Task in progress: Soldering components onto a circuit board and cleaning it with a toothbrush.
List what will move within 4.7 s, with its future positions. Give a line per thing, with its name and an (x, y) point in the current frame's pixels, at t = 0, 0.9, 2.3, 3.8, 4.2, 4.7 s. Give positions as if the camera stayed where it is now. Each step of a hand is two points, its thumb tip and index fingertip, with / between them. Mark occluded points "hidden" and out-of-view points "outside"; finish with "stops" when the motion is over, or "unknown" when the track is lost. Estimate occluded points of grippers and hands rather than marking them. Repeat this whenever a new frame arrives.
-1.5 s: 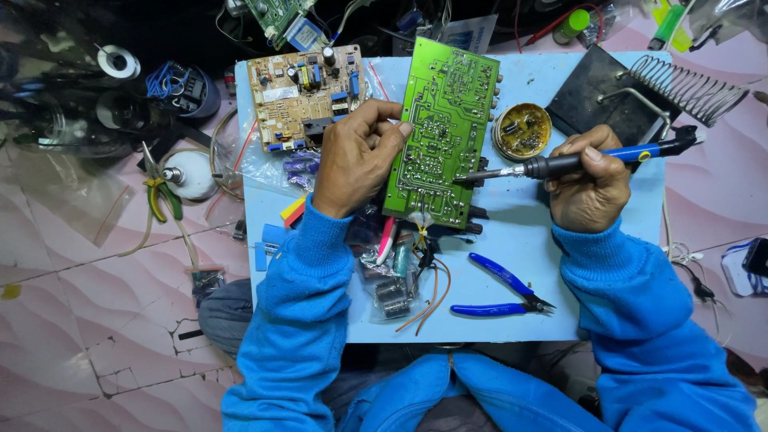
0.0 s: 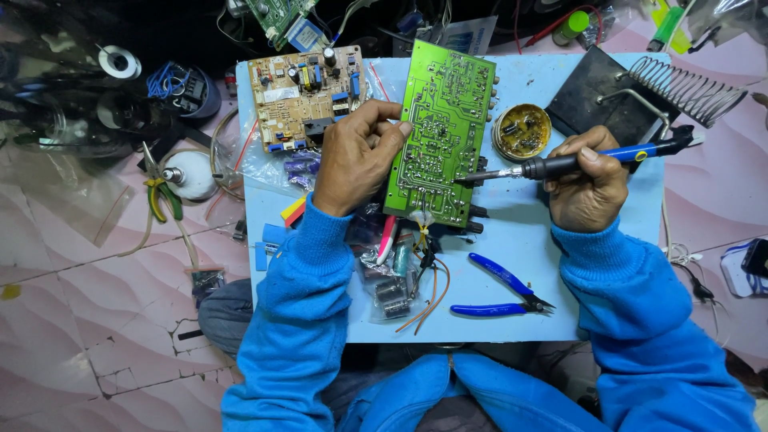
green circuit board: (440, 133) (440, 133) (441, 134) (447, 141) (449, 146) (450, 149)
left hand: (404, 130)/(404, 117) (403, 129)/(403, 117) (404, 129)/(405, 116) (414, 137)/(415, 118) (415, 137)/(418, 116) (418, 139)/(421, 117)
right hand: (590, 152)/(577, 150) (590, 150)/(575, 149) (595, 151)/(579, 151) (614, 143)/(592, 151) (598, 143)/(576, 155) (591, 144)/(574, 155)

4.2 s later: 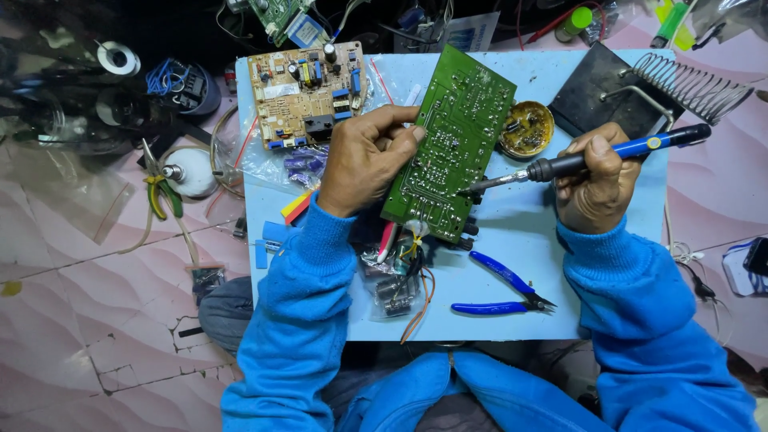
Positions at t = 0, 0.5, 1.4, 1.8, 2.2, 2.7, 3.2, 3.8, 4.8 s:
green circuit board: (450, 144) (451, 147) (450, 147) (449, 147) (448, 146) (447, 147) (441, 147) (430, 145) (431, 144)
blue soldering iron: (583, 161) (578, 162) (581, 162) (578, 163) (574, 166) (585, 158) (600, 155) (627, 169) (633, 170)
left hand: (416, 134)/(419, 113) (419, 137)/(422, 114) (417, 136)/(422, 113) (417, 135)/(420, 112) (417, 135)/(420, 114) (416, 134)/(419, 115) (407, 133)/(410, 117) (390, 135)/(390, 135) (394, 135)/(394, 135)
right hand: (602, 141)/(579, 153) (595, 142)/(577, 153) (599, 142)/(580, 151) (595, 142)/(577, 153) (588, 146)/(573, 155) (606, 139)/(582, 150) (628, 138)/(603, 147) (636, 170)/(643, 152) (637, 150)/(633, 154)

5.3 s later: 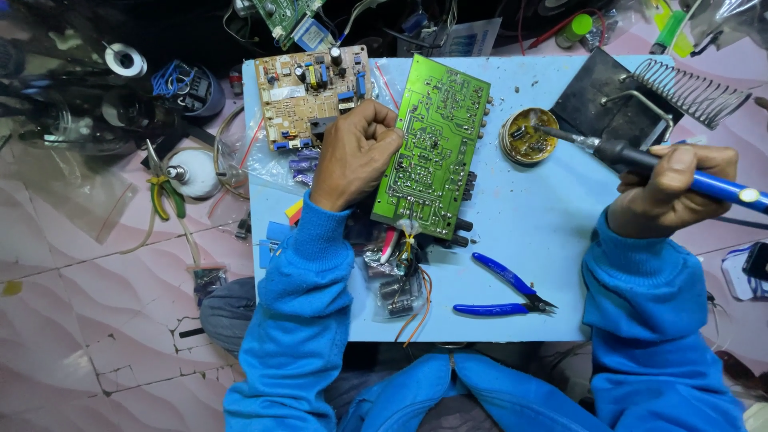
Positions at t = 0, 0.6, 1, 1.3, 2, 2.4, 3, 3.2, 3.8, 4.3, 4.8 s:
blue soldering iron: (653, 167) (636, 158) (634, 156) (662, 157) (618, 147) (581, 171) (580, 172) (577, 171) (568, 171) stops
left hand: (394, 136)/(396, 136) (395, 136)/(397, 136) (395, 136)/(397, 136) (395, 137)/(397, 137) (403, 135)/(401, 135) (414, 133)/(407, 133) (416, 133)/(407, 135) (413, 133)/(406, 135) (413, 127)/(407, 129) stops
right hand: (685, 164)/(675, 155) (651, 138)/(643, 145) (646, 137)/(641, 144) (703, 145)/(671, 149) (667, 135)/(623, 139) (598, 150)/(584, 162) (594, 153)/(586, 165) (587, 152)/(579, 163) (574, 149)/(562, 165) (569, 156)/(562, 166) (569, 161)/(562, 164)

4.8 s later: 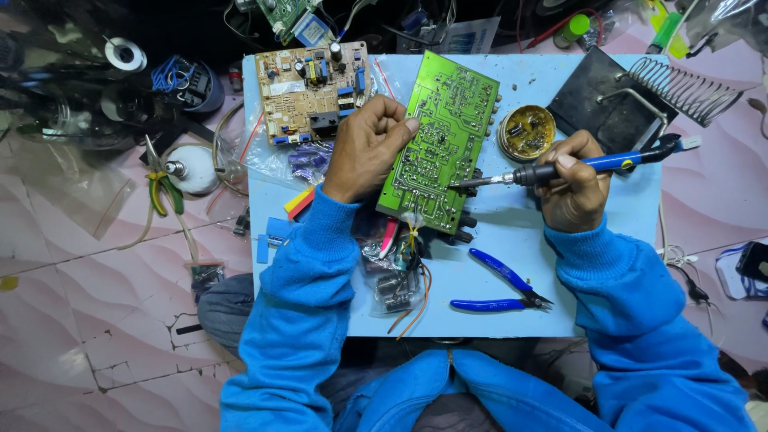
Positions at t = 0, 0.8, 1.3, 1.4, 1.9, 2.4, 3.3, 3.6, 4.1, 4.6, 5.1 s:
blue soldering iron: (563, 169) (564, 169) (562, 169) (562, 169) (562, 169) (566, 170) (568, 168) (579, 159) (577, 154) (572, 145) (571, 154)
right hand: (566, 157)/(559, 161) (559, 167)/(554, 159) (559, 170)/(553, 160) (559, 170)/(553, 160) (559, 170)/(553, 160) (563, 171)/(556, 162) (566, 165)/(560, 157) (591, 158)/(579, 144) (591, 148)/(575, 137) (575, 148)/(573, 131) (577, 147)/(573, 141)

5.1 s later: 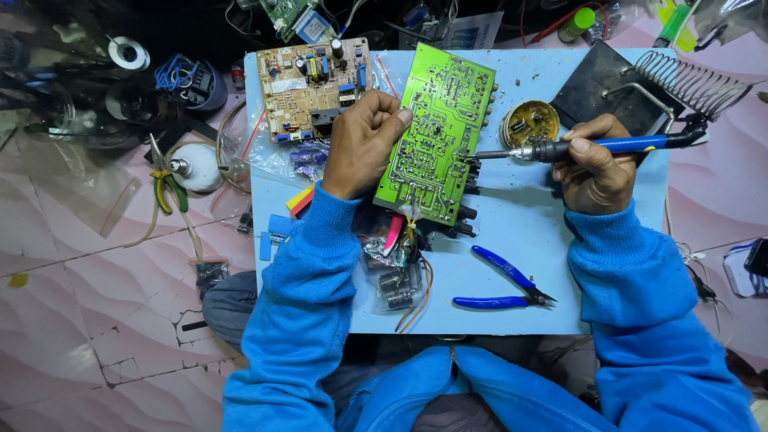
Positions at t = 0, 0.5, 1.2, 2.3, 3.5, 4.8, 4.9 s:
right hand: (582, 141)/(578, 136) (578, 147)/(576, 141) (572, 151)/(571, 145) (568, 153)/(569, 146) (570, 155)/(568, 147) (577, 151)/(574, 145) (580, 151)/(576, 145)

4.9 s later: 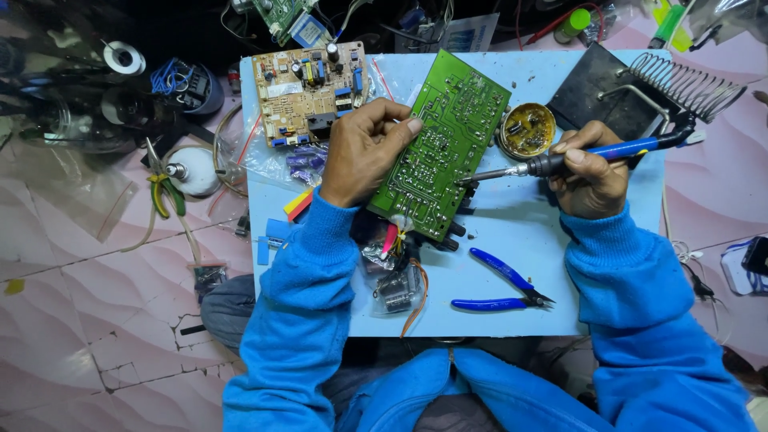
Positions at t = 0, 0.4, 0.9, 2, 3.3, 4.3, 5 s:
blue soldering iron: (572, 158) (572, 159) (570, 159) (571, 158) (631, 163) (630, 160) (581, 161)
right hand: (577, 153)/(573, 147) (575, 153)/(572, 147) (572, 154)/(570, 148) (571, 157)/(565, 153) (634, 153)/(639, 154) (635, 149)/(637, 150) (588, 155)/(581, 151)

